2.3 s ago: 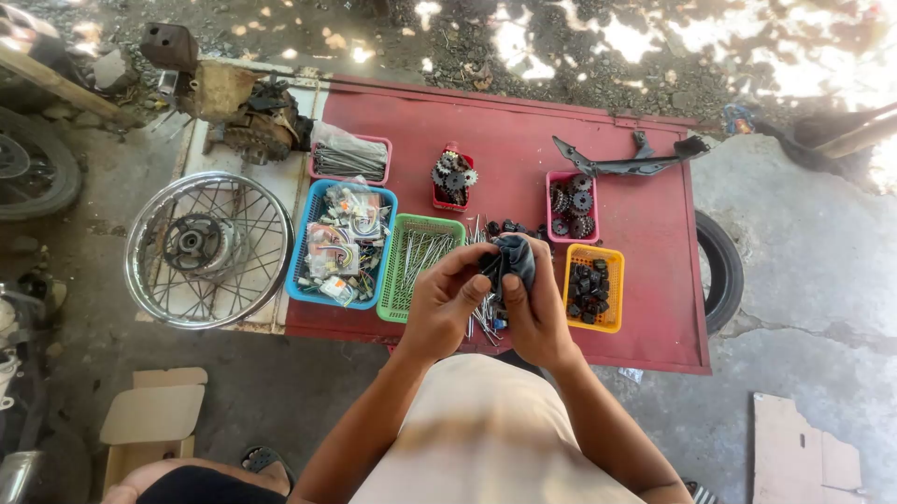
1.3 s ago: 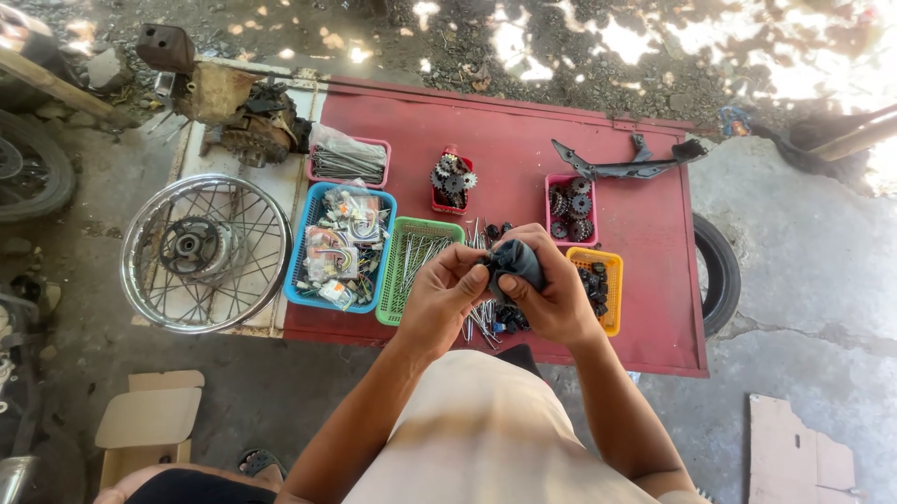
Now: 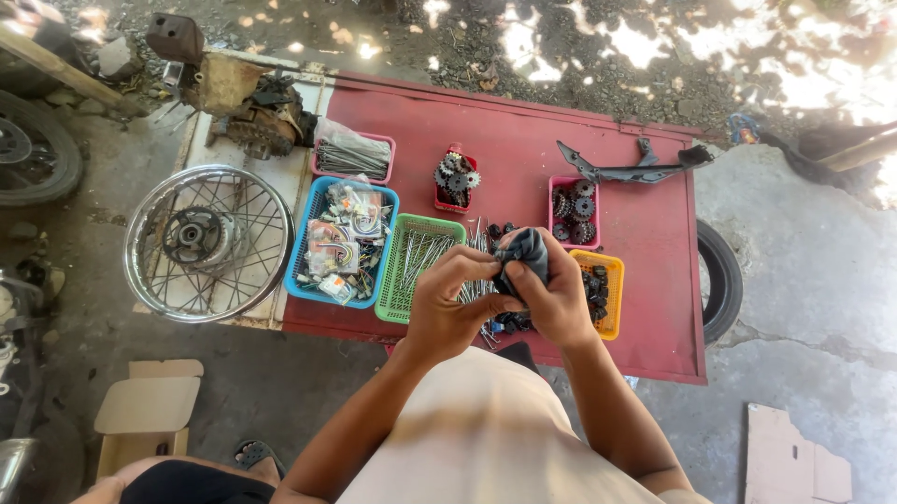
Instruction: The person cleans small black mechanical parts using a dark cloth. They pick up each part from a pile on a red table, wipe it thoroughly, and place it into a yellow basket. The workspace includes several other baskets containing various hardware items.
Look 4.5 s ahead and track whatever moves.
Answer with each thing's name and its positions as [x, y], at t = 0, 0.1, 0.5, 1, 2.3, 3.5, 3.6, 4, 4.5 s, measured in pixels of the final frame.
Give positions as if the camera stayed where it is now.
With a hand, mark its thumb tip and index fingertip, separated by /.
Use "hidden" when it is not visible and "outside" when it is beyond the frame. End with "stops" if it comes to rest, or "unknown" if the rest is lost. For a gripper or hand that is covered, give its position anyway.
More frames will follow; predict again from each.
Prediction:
dark blue-grey cloth: [524, 256] [527, 252] [539, 256] [528, 253] [584, 272] [548, 266] [550, 265] [572, 257] [583, 253]
small black plastic part: [500, 277] [509, 282] [507, 269] [497, 259] [558, 289] [517, 274] [517, 272] [540, 263] [554, 249]
left hand: [519, 301]/[503, 268] [522, 304]/[510, 268] [499, 289]/[504, 253] [486, 272]/[492, 245] [563, 310]/[560, 276] [521, 292]/[529, 262] [521, 291]/[530, 264] [539, 277]/[549, 258] [554, 261]/[561, 243]
right hand: [509, 265]/[504, 257] [520, 251]/[504, 244] [523, 256]/[523, 243] [530, 250]/[517, 240] [570, 272]/[569, 259] [527, 270]/[534, 261] [530, 266]/[534, 264] [560, 254]/[559, 253] [572, 274]/[573, 239]

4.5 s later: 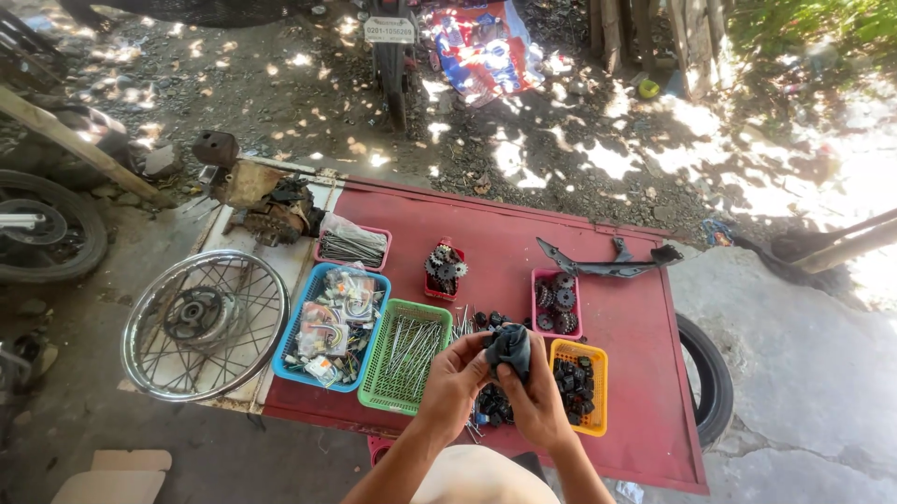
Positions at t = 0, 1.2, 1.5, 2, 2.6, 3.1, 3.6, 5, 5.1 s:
dark blue-grey cloth: [512, 349] [484, 366] [486, 366] [486, 358] [444, 356] [455, 366] [544, 399] [511, 406] [515, 403]
small black plastic part: [491, 344] [459, 355] [461, 356] [453, 358] [415, 350] [425, 366] [523, 388] hidden hidden
left hand: [489, 356]/[499, 338] [454, 364]/[459, 358] [457, 364]/[463, 351] [459, 374]/[466, 345] [410, 364]/[422, 338] [418, 376]/[436, 349] [513, 386]/[520, 373] [483, 393]/[473, 398] [481, 395]/[473, 401]
right hand: [501, 369]/[503, 335] [471, 377]/[472, 349] [471, 378]/[473, 351] [468, 366]/[470, 355] [423, 357]/[434, 346] [430, 372]/[445, 361] [518, 400]/[529, 388] [503, 400]/[508, 404] [506, 396]/[511, 398]

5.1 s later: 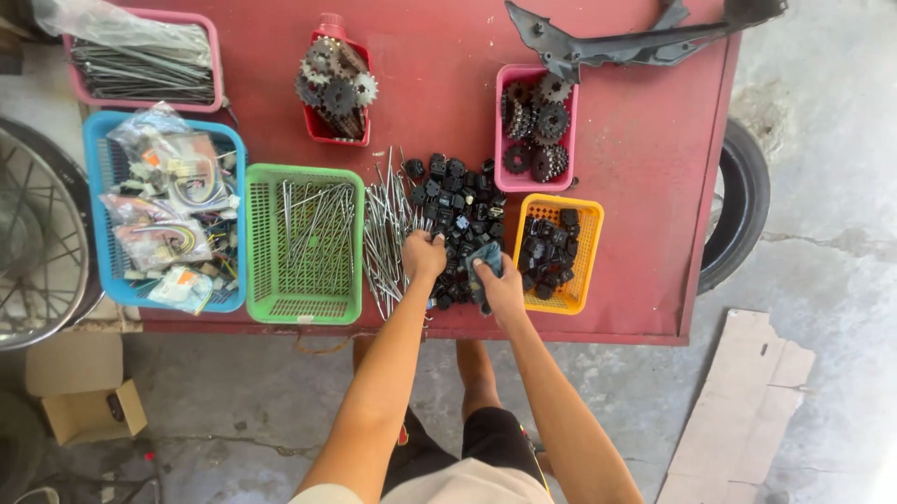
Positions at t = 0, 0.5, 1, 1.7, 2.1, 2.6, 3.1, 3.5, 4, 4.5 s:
dark blue-grey cloth: [485, 267] [483, 307] outside outside outside outside outside outside outside outside
small black plastic part: hidden [453, 286] outside outside outside outside outside outside outside outside
left hand: [441, 238]/[431, 242] [450, 304]/[452, 269] outside outside outside outside outside outside outside outside
right hand: [472, 262]/[481, 257] [490, 324]/[490, 283] outside outside outside outside outside outside outside outside

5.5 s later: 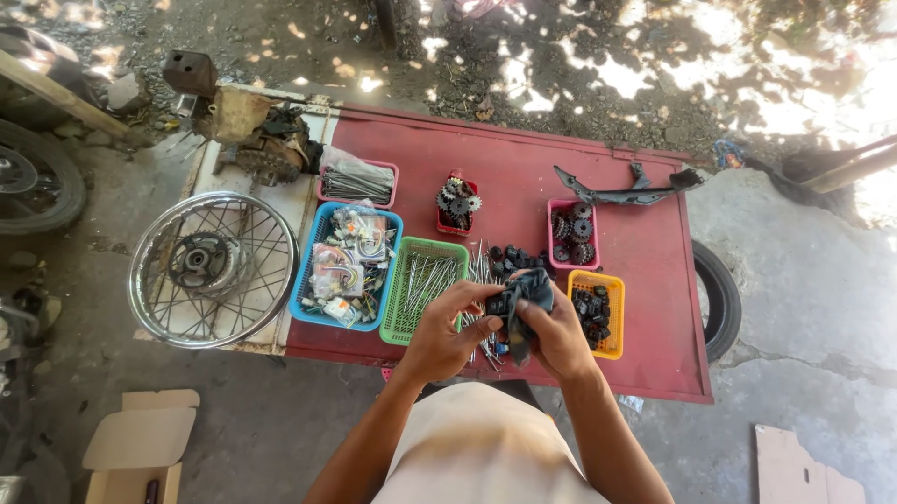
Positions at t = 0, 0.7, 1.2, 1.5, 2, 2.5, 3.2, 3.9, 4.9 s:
dark blue-grey cloth: [530, 298] [529, 290] [543, 288] [531, 276] [536, 278] [531, 279] [535, 276] [537, 275] [532, 279]
small black plastic part: [496, 304] [497, 291] [491, 280] [488, 281] [499, 281] [499, 272] [500, 280] [499, 273] [495, 284]
left hand: [502, 321]/[505, 287] [501, 306]/[503, 277] [491, 295]/[494, 269] [488, 294]/[489, 269] [495, 295]/[501, 264] [495, 292]/[494, 261] [504, 295]/[506, 268] [494, 285]/[507, 261] [492, 295]/[497, 271]
right hand: [521, 298]/[514, 281] [511, 296]/[515, 273] [566, 265]/[545, 260] [542, 269]/[535, 256] [519, 281]/[520, 259] [515, 284]/[511, 263] [511, 282]/[520, 258] [520, 277]/[524, 257] [514, 283]/[515, 260]

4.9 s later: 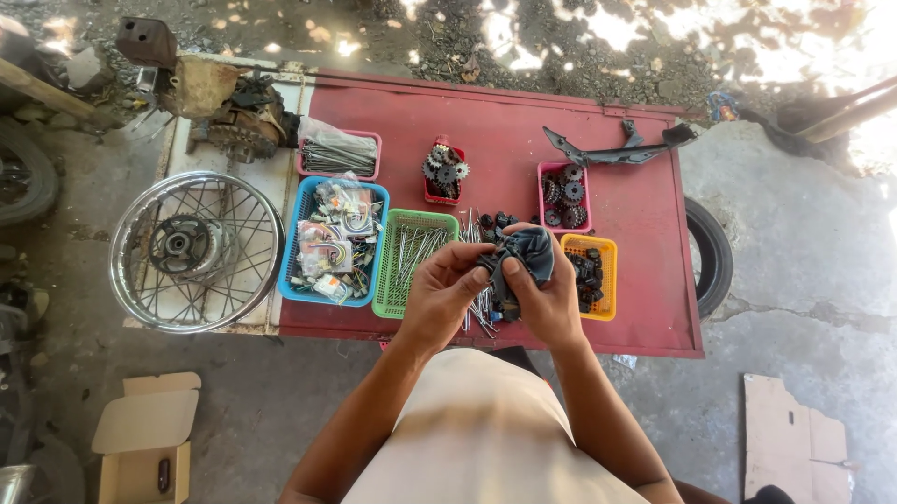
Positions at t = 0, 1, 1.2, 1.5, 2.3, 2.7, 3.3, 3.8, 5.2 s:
dark blue-grey cloth: [526, 256] [524, 252] [517, 254] [528, 248] [527, 247] [549, 246] [532, 244] [527, 257] [533, 244]
small black plastic part: [488, 262] [484, 261] [479, 248] [489, 259] [486, 259] [489, 251] [494, 255] [490, 248] [491, 244]
left hand: [485, 273]/[490, 249] [484, 278]/[489, 239] [479, 258]/[489, 231] [487, 276]/[493, 251] [489, 275]/[490, 247] [477, 255]/[485, 226] [488, 265]/[500, 240] [476, 255]/[489, 233] [481, 254]/[483, 233]
right hand: [507, 261]/[509, 236] [500, 251]/[500, 231] [495, 260]/[498, 236] [505, 248]/[511, 226] [509, 244]/[509, 226] [547, 232]/[532, 218] [518, 237]/[515, 221] [500, 258]/[504, 240] [512, 234]/[512, 221]

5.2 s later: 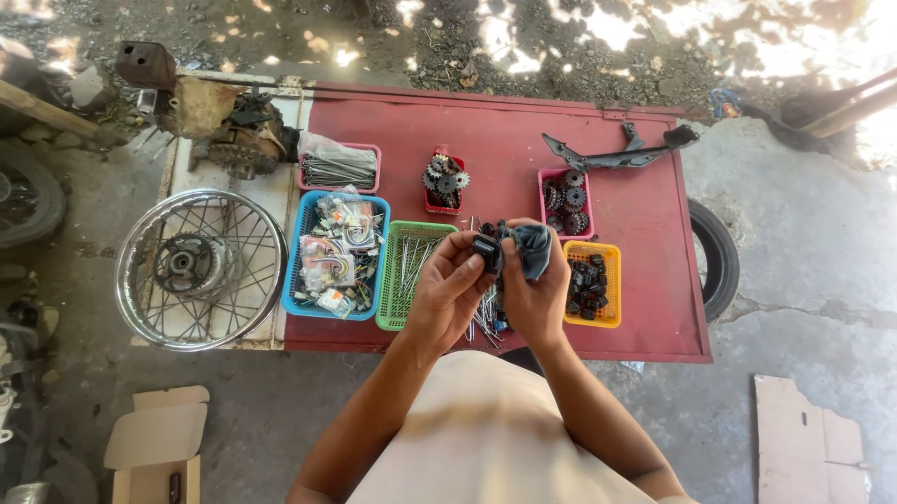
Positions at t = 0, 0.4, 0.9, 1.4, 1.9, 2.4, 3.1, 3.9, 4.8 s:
dark blue-grey cloth: [527, 251] [555, 274] [605, 295] [562, 284] [527, 282] [526, 281] [561, 233] [618, 240] [623, 249]
small black plastic part: [485, 249] [521, 267] [580, 294] hidden hidden hidden hidden hidden hidden
small black plastic part: hidden hidden hidden hidden hidden hidden [530, 231] [579, 234] [561, 246]
left hand: [475, 260]/[477, 238] [514, 274]/[509, 259] [584, 299]/[575, 292] [535, 278]/[530, 275] [491, 274]/[490, 264] [491, 276]/[488, 268] [532, 237]/[527, 227] [586, 249]/[586, 224] [555, 254]/[560, 221]
right hand: [505, 241]/[505, 227] [534, 270]/[539, 258] [594, 287]/[598, 293] [563, 275]/[564, 284] [527, 268]/[523, 279] [526, 268]/[524, 279] [556, 225]/[556, 225] [606, 232]/[603, 223] [640, 233]/[599, 239]

